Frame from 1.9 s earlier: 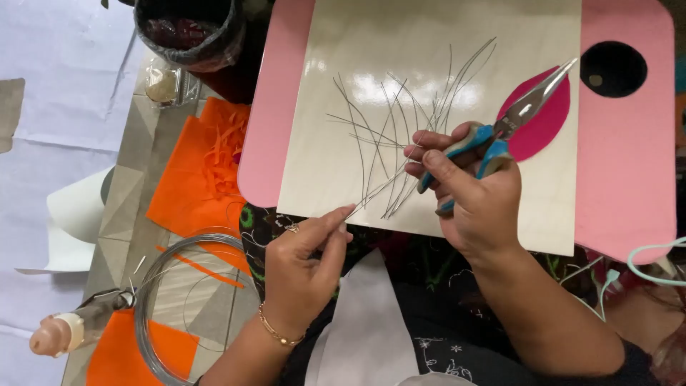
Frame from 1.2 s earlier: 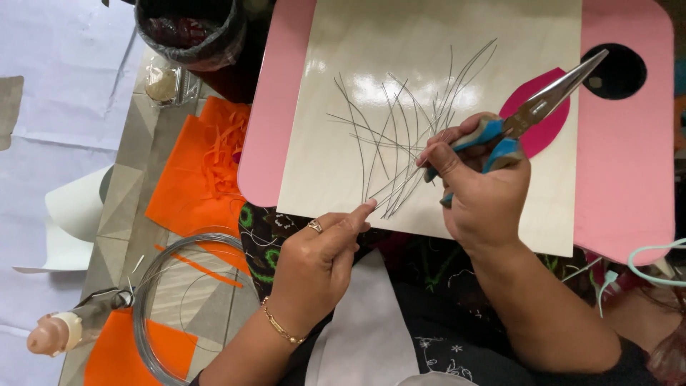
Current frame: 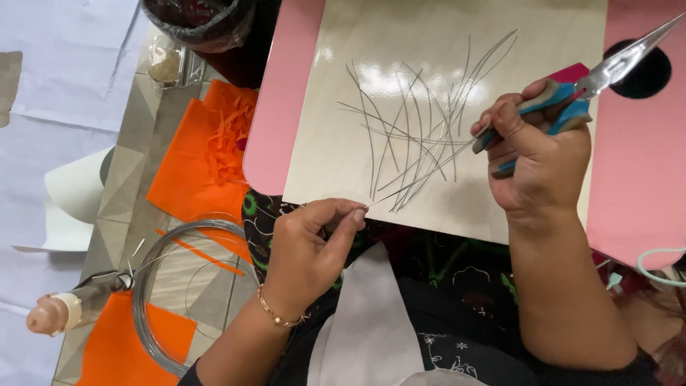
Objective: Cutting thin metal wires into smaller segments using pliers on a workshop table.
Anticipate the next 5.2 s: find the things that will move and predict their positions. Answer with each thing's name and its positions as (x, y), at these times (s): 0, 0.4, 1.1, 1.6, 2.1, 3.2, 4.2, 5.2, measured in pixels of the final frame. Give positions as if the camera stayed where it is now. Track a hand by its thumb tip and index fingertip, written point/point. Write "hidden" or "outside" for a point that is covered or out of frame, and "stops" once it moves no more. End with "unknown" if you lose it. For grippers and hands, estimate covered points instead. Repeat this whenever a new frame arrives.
blue-handled needle-nose pliers: (582, 90) (580, 89) (571, 88) (557, 81) (497, 127) (381, 206) (432, 165) (402, 205)
long thin wire strand from coil: (369, 207) (363, 204) (362, 190) (359, 176) (353, 173) (365, 200) (349, 189) (366, 137)
short thin wire segment: (429, 172) (424, 172) (425, 162) (421, 147) (421, 145) hidden hidden hidden
left hand: (358, 215)/(364, 213) (357, 211)/(358, 213) (355, 199)/(358, 202) (353, 181)/(356, 187) (346, 179)/(351, 184) (353, 201)/(357, 204) (340, 195)/(344, 190) (360, 136)/(367, 137)
right hand: (499, 99)/(524, 97) (500, 101)/(524, 97) (495, 103)/(525, 100) (489, 101)/(511, 96) (474, 148)/(487, 137) (373, 235)/(387, 204) (397, 185)/(420, 176) (423, 207)/(426, 213)

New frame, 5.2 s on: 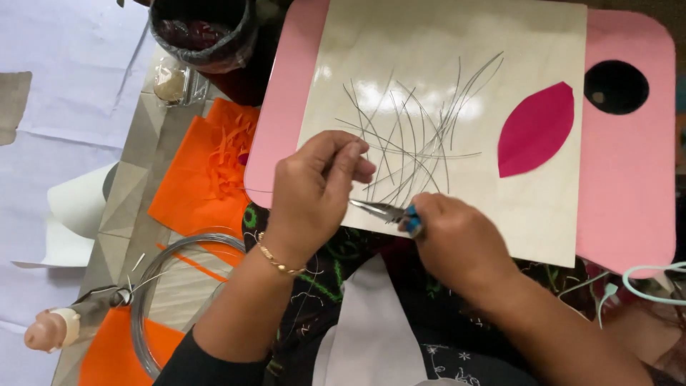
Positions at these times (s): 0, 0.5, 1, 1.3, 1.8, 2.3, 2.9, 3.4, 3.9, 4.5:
blue-handled needle-nose pliers: (399, 216) (386, 240) (388, 254) (506, 153) (501, 131) (499, 135) (504, 131) (505, 138) (517, 121) (534, 101)
long thin wire strand from coil: (362, 150) (389, 182) (375, 192) (365, 199) (381, 206) (379, 209) (374, 209) (369, 203) (361, 200) (350, 195)
short thin wire segment: hidden hidden (343, 125) (397, 189) (412, 176) (410, 181) (413, 177) (410, 179) (410, 176) (409, 167)
left hand: (357, 149)/(363, 151) (379, 181)/(390, 179) (327, 163)/(337, 154) (357, 200)/(368, 193) (368, 219)/(388, 198) (365, 219)/(381, 202) (360, 220)/(377, 206) (357, 210)/(375, 194) (351, 207)/(358, 207) (344, 198)/(347, 205)
right hand: (419, 217)/(422, 223) (407, 242)/(404, 236) (395, 272)/(398, 265) (443, 177)/(460, 164) (427, 164)/(451, 139) (433, 159)/(450, 145) (436, 162)/(455, 138) (435, 162)/(457, 140) (457, 150)/(473, 127) (474, 133)/(490, 116)

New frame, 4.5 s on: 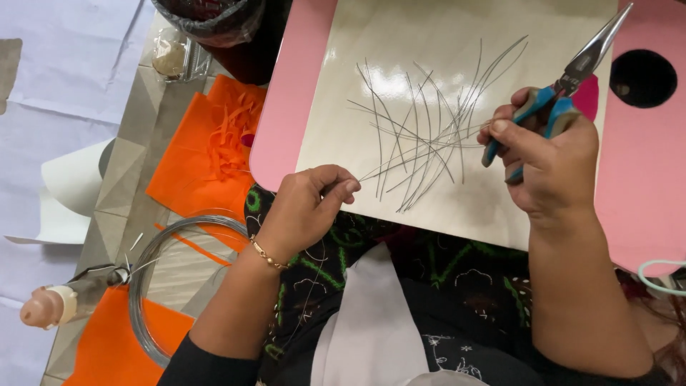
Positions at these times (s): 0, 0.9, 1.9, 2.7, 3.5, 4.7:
blue-handled needle-nose pliers: (564, 89) (559, 94) (567, 98) (400, 203) (401, 199) (407, 202)
long thin wire strand from coil: (360, 181) (357, 181) (358, 164) (368, 167) (391, 193) (397, 195)
short thin wire segment: (423, 154) (421, 157) (427, 116) hidden hidden hidden
left hand: (354, 184)/(356, 192) (351, 187)/(353, 184) (353, 168)/(354, 171) (363, 171)/(364, 175) (386, 191)/(384, 193) (394, 194)/(385, 202)
right hand: (495, 121)/(513, 104) (499, 125)/(515, 109) (528, 112)/(541, 120) (392, 232)/(401, 213) (384, 231)/(407, 198) (396, 230)/(414, 192)

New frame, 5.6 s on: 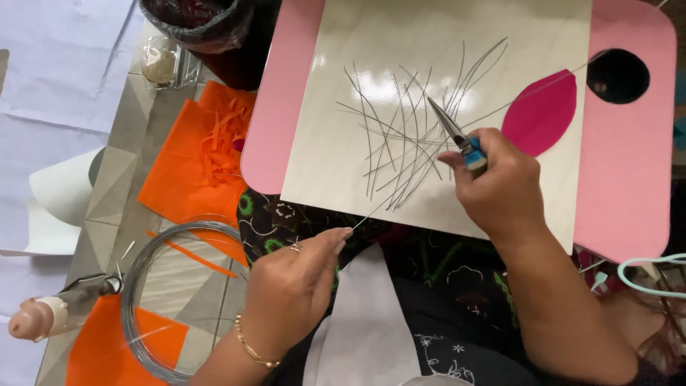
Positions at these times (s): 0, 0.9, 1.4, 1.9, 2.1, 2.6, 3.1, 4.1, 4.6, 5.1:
blue-handled needle-nose pliers: (467, 148) (447, 192) (384, 253) (381, 266) (387, 256) (496, 135) (493, 147) (497, 159) (494, 161) (522, 134)
long thin wire strand from coil: (356, 226) (331, 175) (379, 192) (379, 198) (379, 201) (379, 208) (402, 204) (406, 201) (409, 198) (376, 209)
short thin wire segment: hidden hidden hidden (427, 199) (378, 133) (418, 176) (429, 174) stops
left hand: (332, 250)/(346, 230) (319, 190)/(334, 184) (370, 201)/(374, 194) (385, 218)/(391, 214) (318, 176)/(319, 170) (365, 221)/(384, 195) (370, 226)/(399, 194) (369, 227)/(404, 198) (366, 226)/(406, 197) (363, 225)/(370, 202)
right hand: (445, 155)/(467, 154) (448, 215)/(451, 203) (386, 269)/(407, 257) (399, 268)/(389, 260) (401, 266)/(391, 254) (442, 149)/(459, 136) (437, 172)/(452, 147) (439, 173)/(456, 160) (437, 176)/(452, 165) (468, 139)/(482, 136)

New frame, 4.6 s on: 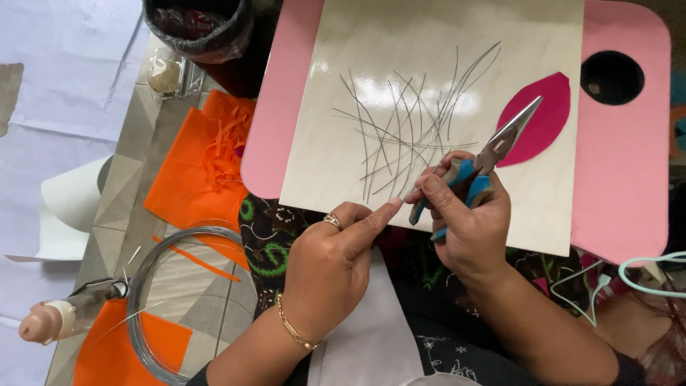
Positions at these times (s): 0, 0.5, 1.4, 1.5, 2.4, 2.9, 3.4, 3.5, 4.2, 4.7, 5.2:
blue-handled needle-nose pliers: (482, 164) (509, 138) (510, 123) (510, 122) (473, 121) (395, 202) (383, 206) (383, 207) (389, 210) (429, 176) (458, 127)
long thin wire strand from coil: (400, 202) (369, 213) (363, 214) (363, 212) (353, 181) (350, 176) (367, 199) (367, 199) (374, 202) (358, 209) (351, 217)
left hand: (359, 230)/(396, 200) (356, 228)/(362, 206) (360, 218)/(360, 225) (359, 217)/(361, 222) (350, 182)/(352, 186) (344, 179)/(348, 183) (359, 198)/(365, 201) (361, 199)/(364, 202) (362, 201)/(366, 204) (346, 214)/(357, 216) (339, 234)/(352, 232)
right hand: (427, 179)/(442, 168) (458, 143)/(471, 140) (459, 129)/(472, 125) (459, 127)/(475, 123) (461, 142)/(473, 137) (391, 232)/(391, 197) (373, 242)/(386, 203) (377, 238)/(389, 197) (388, 236)/(391, 199) (397, 200)/(417, 175) (463, 140)/(465, 125)

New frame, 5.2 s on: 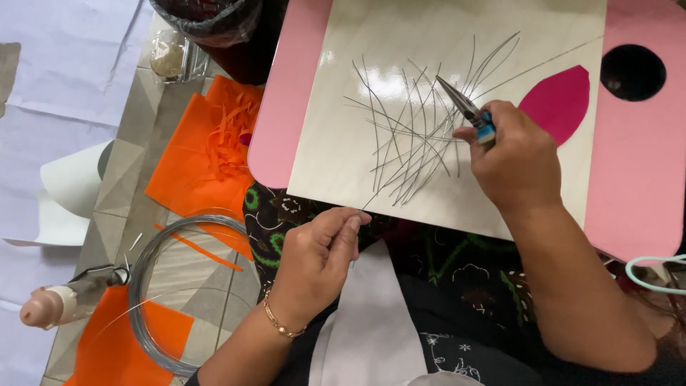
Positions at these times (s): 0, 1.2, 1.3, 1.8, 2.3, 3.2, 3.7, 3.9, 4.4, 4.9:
blue-handled needle-nose pliers: (476, 118) (479, 116) (481, 116) (478, 120) (414, 229) (389, 243) (561, 156) (561, 147) (549, 148) (528, 148)
long thin wire strand from coil: (364, 208) (372, 215) (371, 215) (368, 219) (352, 177) hidden hidden (388, 203) (388, 197) (397, 203)
short thin wire segment: hidden hidden hidden hidden hidden hidden (419, 174) (440, 170) (437, 171) (442, 189)
left hand: (354, 224)/(367, 223) (364, 232)/(379, 231) (365, 233)/(379, 232) (362, 233)/(376, 238) (343, 184)/(360, 184) (385, 197)/(396, 194) (363, 202)/(369, 203) (375, 215)/(388, 194) (379, 209)/(391, 181) (388, 216)/(401, 189)
right hand: (481, 131)/(483, 116) (448, 135)/(475, 145) (442, 143)/(475, 141) (497, 122)/(499, 131) (414, 244)/(430, 241) (397, 261)/(401, 239) (486, 163)/(502, 159) (485, 151)/(502, 150) (474, 160)/(503, 136) (464, 160)/(486, 143)

